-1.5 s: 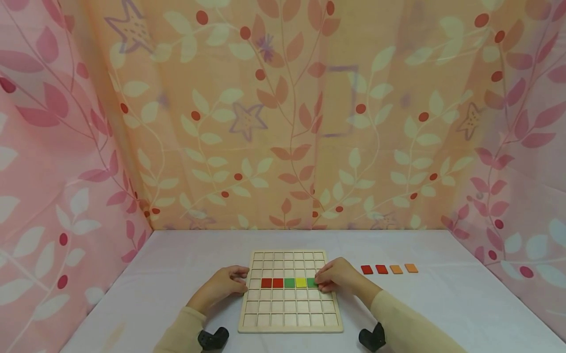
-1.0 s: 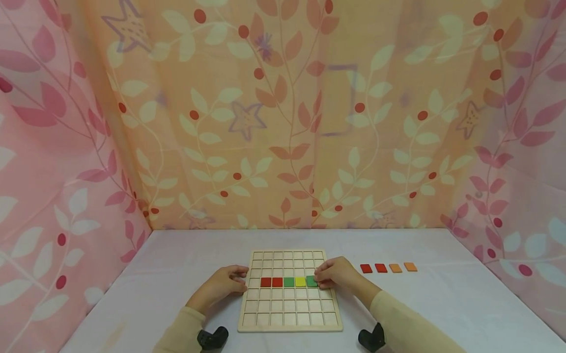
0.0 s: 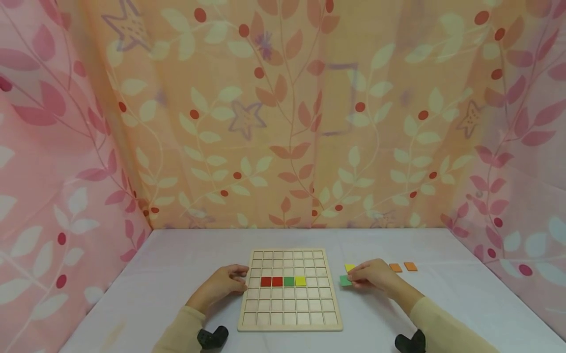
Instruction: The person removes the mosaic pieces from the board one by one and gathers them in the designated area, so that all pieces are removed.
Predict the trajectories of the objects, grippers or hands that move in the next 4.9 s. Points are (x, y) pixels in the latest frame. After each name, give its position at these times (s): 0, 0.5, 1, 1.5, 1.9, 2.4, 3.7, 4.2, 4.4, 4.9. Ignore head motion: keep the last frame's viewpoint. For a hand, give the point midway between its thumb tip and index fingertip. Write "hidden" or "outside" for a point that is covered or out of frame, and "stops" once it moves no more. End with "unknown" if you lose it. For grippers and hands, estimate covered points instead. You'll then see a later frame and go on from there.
right hand: (348, 279) (355, 281) (357, 281) (357, 281) (360, 279) (338, 275) (305, 281) (303, 281) stops

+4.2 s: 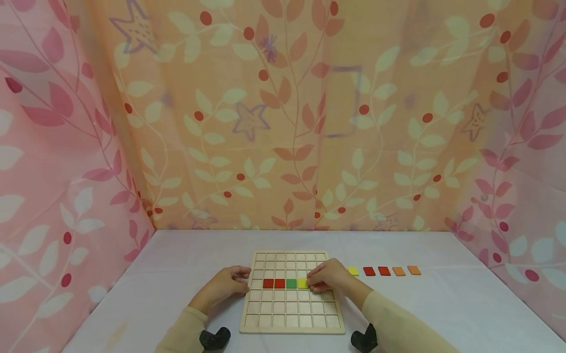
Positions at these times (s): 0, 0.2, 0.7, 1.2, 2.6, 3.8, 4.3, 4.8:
yellow square tile: (302, 283) (302, 283) (302, 283) (302, 284) (307, 281) (365, 283) (375, 284) (375, 286)
right hand: (306, 283) (305, 283) (303, 283) (304, 283) (310, 279) (368, 281) (378, 281) (380, 281)

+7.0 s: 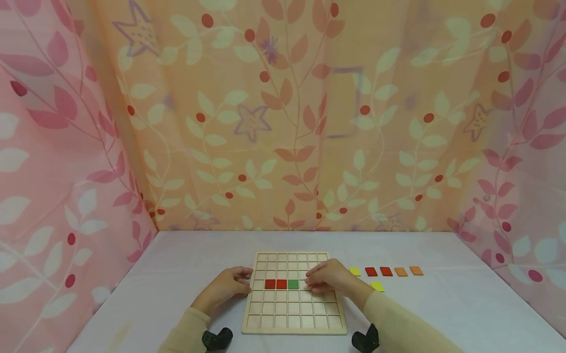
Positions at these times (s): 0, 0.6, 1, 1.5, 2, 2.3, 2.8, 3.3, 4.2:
green square tile: (293, 284) (293, 284) (293, 284) (292, 284) (293, 283) (300, 282) (314, 282) (332, 281) (363, 280)
right hand: (304, 281) (295, 283) (294, 284) (294, 282) (294, 282) (301, 280) (316, 280) (334, 278) (366, 279)

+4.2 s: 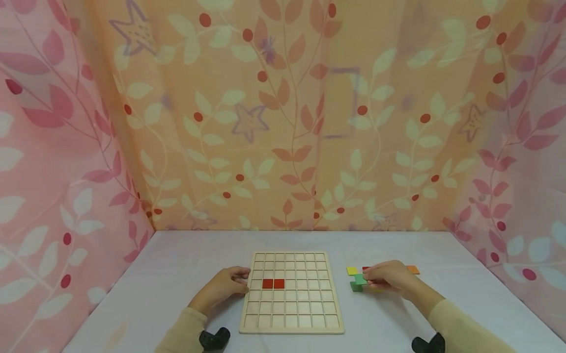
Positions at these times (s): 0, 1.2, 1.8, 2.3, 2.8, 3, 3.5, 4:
green square tile: (360, 279) (389, 282) (391, 285) stops
right hand: (363, 278) (395, 278) (393, 282) (394, 282) (391, 274) (376, 272) (336, 272) (310, 278)

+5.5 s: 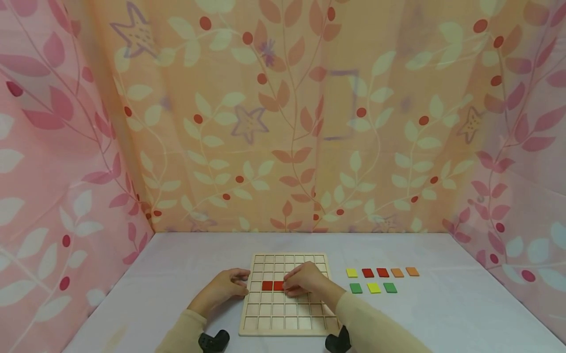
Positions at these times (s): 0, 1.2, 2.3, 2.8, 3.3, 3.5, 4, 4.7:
red square tile: (279, 285) (279, 285) (295, 285) (315, 283) (328, 283) (334, 283) (351, 281) (367, 280)
right hand: (281, 286) (279, 283) (296, 282) (316, 281) (330, 280) (336, 279) (354, 279) (369, 278)

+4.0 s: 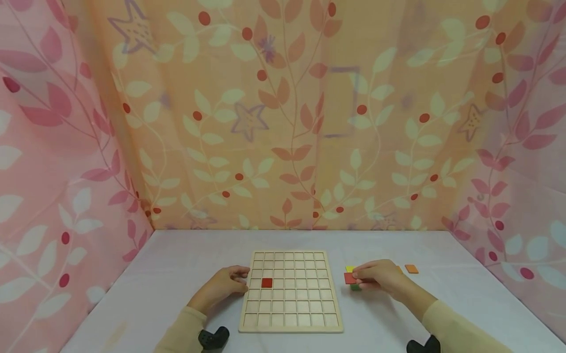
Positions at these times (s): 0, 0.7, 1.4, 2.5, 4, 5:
red square tile: (350, 278) (366, 278) (386, 278) (404, 283) hidden (405, 284)
right hand: (353, 276) (368, 276) (390, 274) (408, 280) (359, 270) (300, 276)

